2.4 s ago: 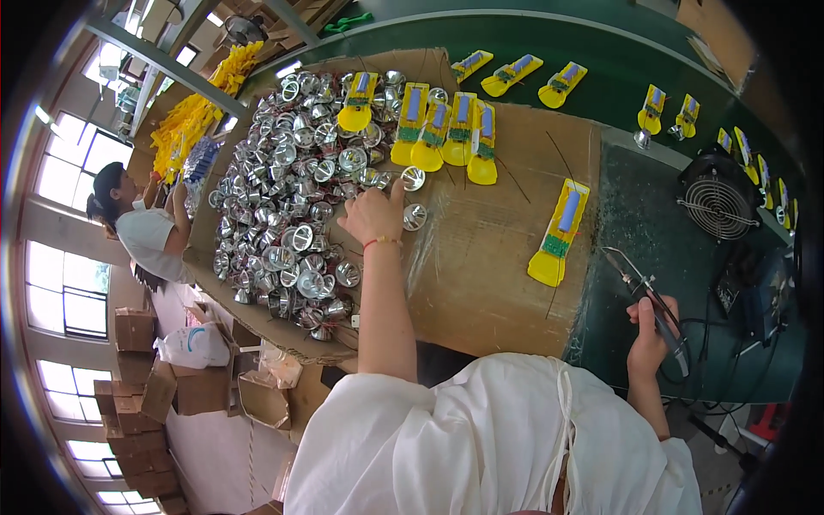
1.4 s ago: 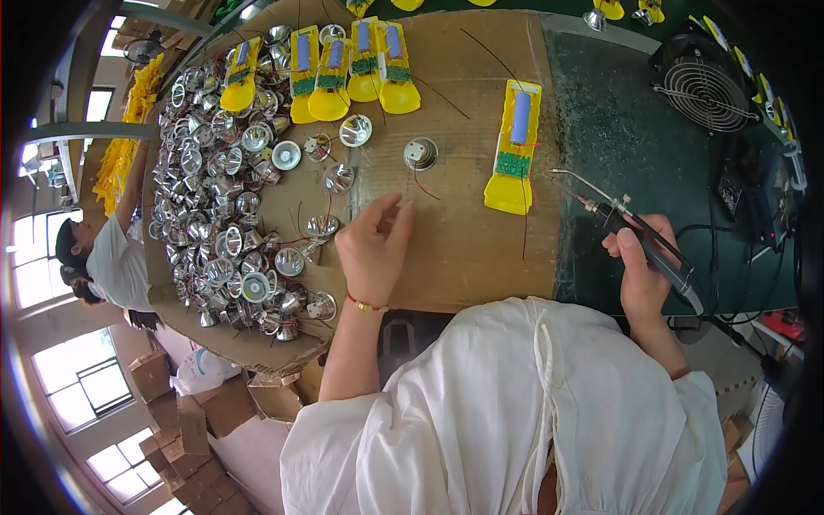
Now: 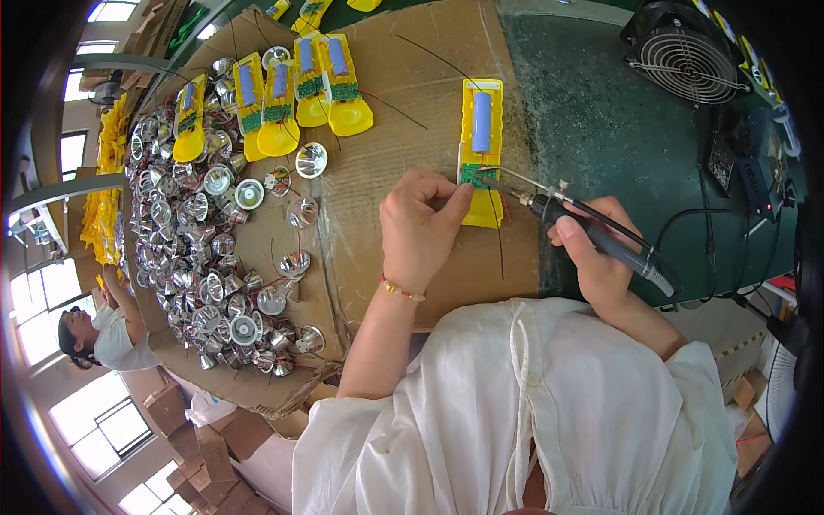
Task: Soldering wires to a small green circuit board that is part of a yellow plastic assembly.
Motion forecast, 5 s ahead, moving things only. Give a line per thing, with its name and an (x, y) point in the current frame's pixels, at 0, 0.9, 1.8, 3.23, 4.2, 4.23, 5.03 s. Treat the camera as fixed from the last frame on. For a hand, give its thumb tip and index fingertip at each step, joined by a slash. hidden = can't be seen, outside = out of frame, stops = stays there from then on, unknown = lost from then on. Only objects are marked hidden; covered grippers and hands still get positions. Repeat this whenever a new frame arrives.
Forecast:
soldering iron with solder feeder: (595, 234) (602, 246) (616, 236) (643, 211) (626, 241) (622, 241) (600, 238)
silver reflector cup with wires: hidden hidden (447, 249) outside stops
left hand: (464, 186)/(457, 192) (474, 201)/(466, 199) (475, 192)/(460, 197) (475, 180)/(425, 145) (439, 198)/(425, 171) (442, 197)/(430, 175) (468, 191)/(460, 190)
right hand: (562, 220)/(571, 211) (571, 237)/(580, 222) (591, 222)/(597, 213) (621, 196)/(622, 188) (601, 231)/(608, 218) (598, 234)/(605, 220) (565, 226)/(576, 217)

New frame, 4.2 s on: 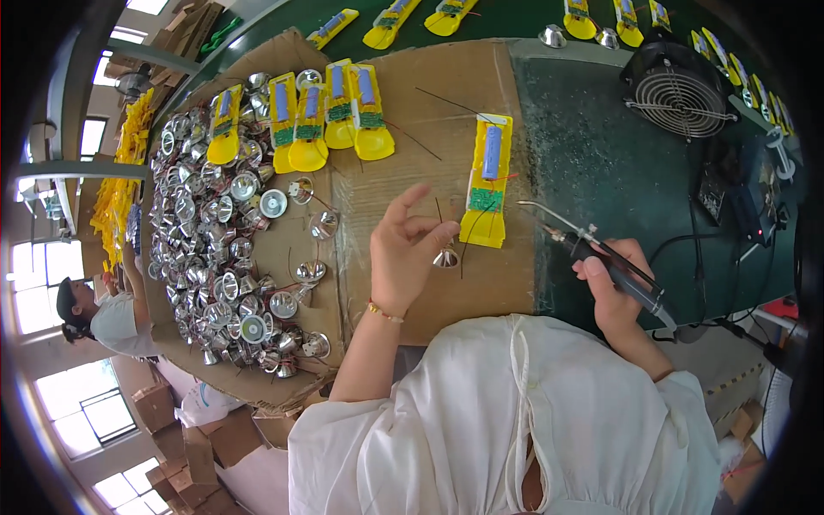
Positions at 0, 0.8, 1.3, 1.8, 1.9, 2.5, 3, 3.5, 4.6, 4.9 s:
soldering iron with solder feeder: (610, 265) (589, 263) (599, 262) (589, 253) (590, 253) (611, 258) (634, 241) (627, 252) (641, 246) (641, 253)
yellow plastic assembly with circuit board: (488, 180) (488, 180) (488, 180) (488, 180) (488, 180) (488, 180) (519, 119) (587, 16) stops
yellow plastic assembly with circuit board: (452, 13) (452, 13) (452, 13) (452, 13) (452, 13) (452, 13) (452, 13) outside (488, 199) (488, 199)
silver reflector cup with wires: (445, 256) hidden hidden hidden hidden hidden (492, 194) (557, 25) stops
left hand: (450, 223)/(440, 202) (473, 218)/(466, 217) (473, 216)/(468, 216) (472, 216)/(467, 217) (473, 215)/(468, 219) (471, 214)/(464, 217) (486, 164)/(480, 173) outside (312, 198)/(312, 183) (302, 198)/(298, 193)
right hand: (588, 259)/(595, 247) (558, 251)/(568, 244) (571, 248)/(581, 239) (554, 238)/(562, 234) (557, 239)/(563, 234) (583, 241)/(590, 234) (612, 225)/(617, 221) (595, 231)/(603, 229) (623, 228)/(622, 225) (623, 234)/(621, 230)

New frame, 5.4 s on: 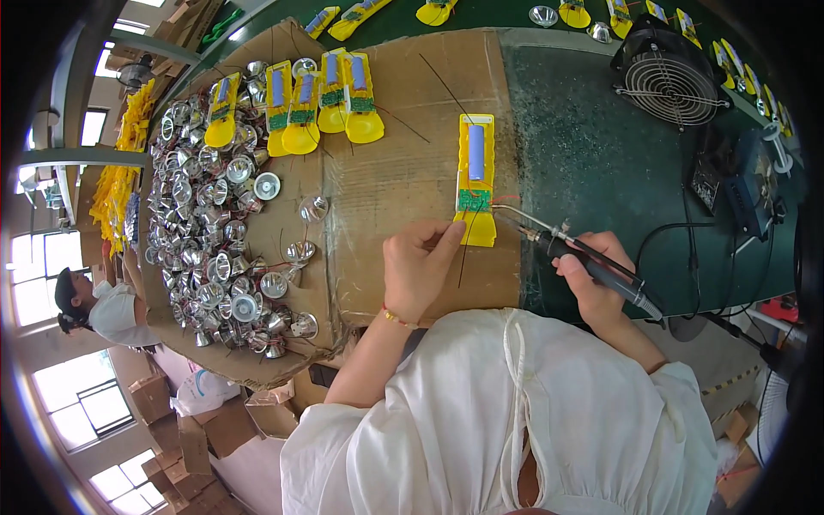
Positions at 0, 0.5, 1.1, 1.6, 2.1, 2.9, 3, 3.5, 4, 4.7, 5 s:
soldering iron with solder feeder: (594, 265) (586, 261) (588, 259) (582, 252) (606, 251) (630, 232) (624, 232) (619, 235) (620, 230) (631, 220) (632, 240)
yellow plastic assembly with circuit board: (475, 180) (475, 180) (475, 180) (475, 180) (475, 180) (475, 180) (468, 184) outside (573, 4) stops
yellow plastic assembly with circuit board: (436, 10) (436, 10) (436, 10) (436, 10) (436, 10) (436, 10) (436, 10) (436, 10) (472, 46) (481, 179) (481, 179)
silver reflector cup with wires: (295, 172) (295, 172) (295, 172) (295, 172) (295, 172) (295, 172) (433, 289) (521, 39) (548, 17) stops
silver reflector cup with wires: (314, 209) (314, 209) (314, 209) (314, 209) (314, 209) (314, 209) (314, 209) hidden hidden (331, 175) hidden
left hand: (457, 229)/(453, 227) (461, 223)/(457, 226) (462, 220)/(456, 227) (463, 217)/(458, 225) (456, 216)/(451, 223) (474, 182)/(450, 161) (471, 227)/(453, 205) (548, 7)/(512, 7) (476, 79)/(473, 48) (339, 192)/(321, 207) (411, 211)/(409, 203)
right hand: (565, 256)/(574, 245) (553, 247)/(563, 238) (558, 247)/(567, 238) (548, 239)/(556, 232) (580, 234)/(589, 225) (613, 212)/(617, 210) (607, 215)/(612, 214) (593, 218)/(601, 215) (598, 215)/(605, 213) (612, 202)/(613, 200) (613, 217)/(615, 211)

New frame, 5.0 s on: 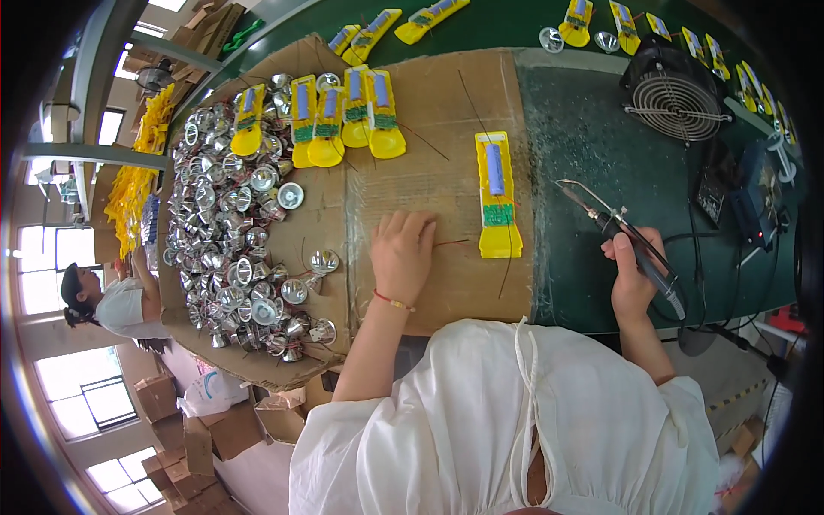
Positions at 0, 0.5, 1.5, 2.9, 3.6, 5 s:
soldering iron with solder feeder: (639, 255) (618, 277) (592, 270) (608, 276) (630, 252) (639, 248)
yellow plastic assembly with circuit board: (497, 194) (497, 194) (497, 194) (497, 194) (534, 66) (545, 1)
silver reflector cup with wires: hidden hidden hidden hidden (530, 103) (506, 27)
left hand: (430, 224)/(429, 217) (459, 235)/(453, 234) (481, 227)/(475, 232) (490, 235)/(484, 237) (511, 87)/(503, 93) (344, 275)/(308, 277)
right hand: (621, 233)/(623, 227) (596, 264)/(603, 256) (562, 256)/(572, 250) (586, 260)/(592, 255) (609, 232)/(615, 232) (620, 223)/(617, 218)

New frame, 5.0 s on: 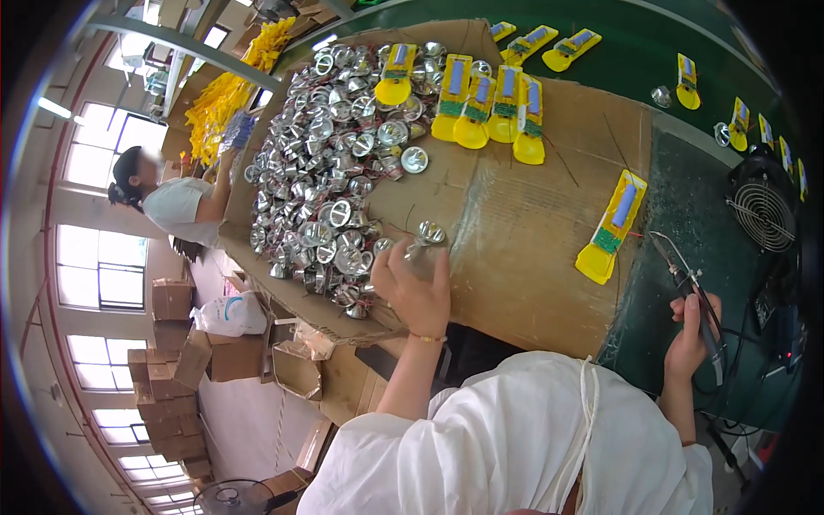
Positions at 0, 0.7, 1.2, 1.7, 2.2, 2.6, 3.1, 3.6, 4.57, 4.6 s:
soldering iron with solder feeder: (702, 322) (700, 320) (698, 313) (694, 315) (693, 307) (689, 325) (668, 321) (677, 311) (676, 322) (677, 320)
silver reflector cup with wires: (430, 233) (518, 250) hidden hidden hidden (566, 263) (575, 278) (578, 275) hidden hidden
left hand: (442, 251)/(407, 240) (517, 216)/(518, 213) (589, 250)/(584, 252) (596, 260)/(592, 259) (598, 259)/(595, 258) (590, 257)/(587, 258) (590, 248)/(584, 249) (593, 243)/(586, 246) stops
right hand: (695, 294)/(693, 289) (691, 302)/(691, 296) (686, 295)/(687, 289) (683, 297)/(685, 295) (682, 293)/(683, 291) (675, 306)/(683, 301) (652, 300)/(661, 296) (658, 285)/(663, 285) (661, 297)/(667, 297) (661, 298)/(667, 297)

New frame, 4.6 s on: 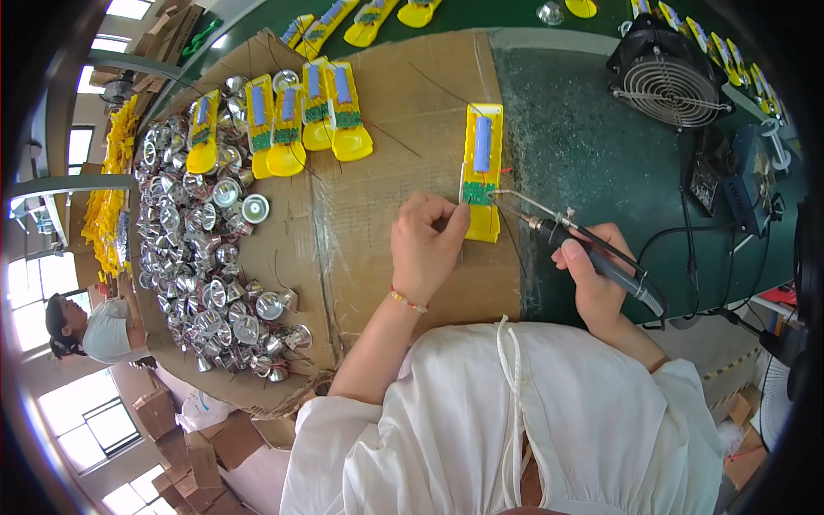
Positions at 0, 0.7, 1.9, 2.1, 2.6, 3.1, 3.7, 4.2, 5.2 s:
soldering iron with solder feeder: (596, 259) (591, 263) (619, 239) (617, 241) (635, 228) (626, 242) (580, 262) (590, 259) (580, 275)
yellow plastic assembly with circuit board: (482, 173) (482, 173) (518, 15) (541, 1) (541, 1) (541, 1) (541, 1) (541, 1) hidden
yellow plastic assembly with circuit board: (420, 10) (420, 10) (420, 10) (420, 10) (474, 155) (475, 181) stops
silver reflector cup with wires: hidden hidden (510, 58) (524, 25) stops
silver reflector cup with wires: (288, 300) (288, 300) hidden hidden hidden hidden hidden (446, 266) (457, 270)
left hand: (462, 209)/(457, 216) (478, 219)/(473, 220) (490, 23)/(477, 22) outside (491, 186)/(480, 137) (297, 250)/(292, 255) (454, 215)/(449, 220) (453, 215)/(448, 222) (466, 221)/(459, 222)
right hand: (566, 244)/(575, 238) (558, 247)/(568, 242) (594, 220)/(603, 218) (590, 225)/(601, 220) (611, 208)/(613, 204) (608, 225)/(611, 217) (545, 246)/(555, 239) (557, 240)/(565, 235) (544, 256)/(556, 250)

